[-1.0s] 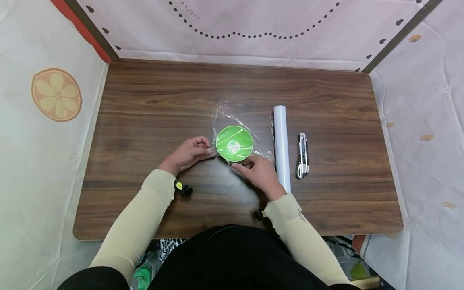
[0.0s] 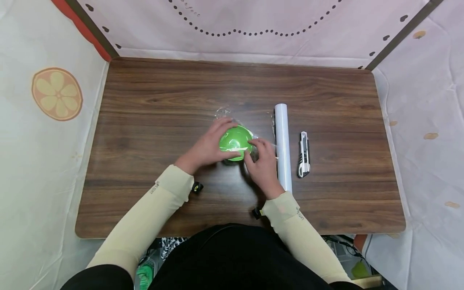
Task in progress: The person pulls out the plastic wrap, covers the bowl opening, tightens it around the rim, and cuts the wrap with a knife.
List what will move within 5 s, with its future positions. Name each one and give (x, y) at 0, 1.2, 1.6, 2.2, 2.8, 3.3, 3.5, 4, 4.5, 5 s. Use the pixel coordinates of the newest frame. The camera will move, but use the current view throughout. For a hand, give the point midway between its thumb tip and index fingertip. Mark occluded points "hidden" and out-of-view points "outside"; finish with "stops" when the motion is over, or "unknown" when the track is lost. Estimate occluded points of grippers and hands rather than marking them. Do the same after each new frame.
small green bowl: (236, 143) (236, 146) (238, 145) (244, 147) (248, 142) (237, 144) (239, 154) (239, 169) (236, 165) (234, 157)
clear plastic wrap sheet: (238, 139) (236, 144) (238, 145) (244, 145) (248, 141) (237, 143) (240, 153) (239, 167) (237, 164) (234, 156)
left hand: (229, 140) (220, 132) (214, 130) (224, 131) (230, 136) (220, 133) (222, 142) (227, 156) (225, 153) (225, 141)
right hand: (238, 146) (236, 146) (238, 139) (253, 135) (263, 130) (248, 137) (248, 137) (240, 146) (238, 144) (236, 138)

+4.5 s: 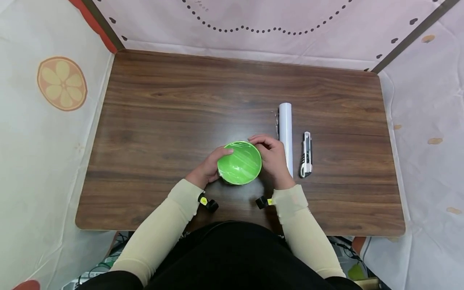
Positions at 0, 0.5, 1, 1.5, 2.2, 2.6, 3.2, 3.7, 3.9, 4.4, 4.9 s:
small green bowl: (239, 163) (237, 154) (253, 139) (253, 140) (256, 138) (257, 139) (248, 140) (244, 136) (238, 134) (241, 138) (230, 142)
clear plastic wrap sheet: (240, 162) (237, 153) (252, 139) (252, 140) (254, 138) (255, 139) (248, 140) (244, 136) (238, 134) (241, 138) (230, 141)
left hand: (229, 150) (229, 138) (219, 129) (224, 137) (224, 148) (215, 144) (228, 123) (221, 122) (217, 120) (222, 122) (214, 118)
right hand: (242, 141) (240, 136) (260, 130) (262, 130) (265, 129) (266, 131) (257, 131) (254, 129) (252, 128) (251, 126) (239, 134)

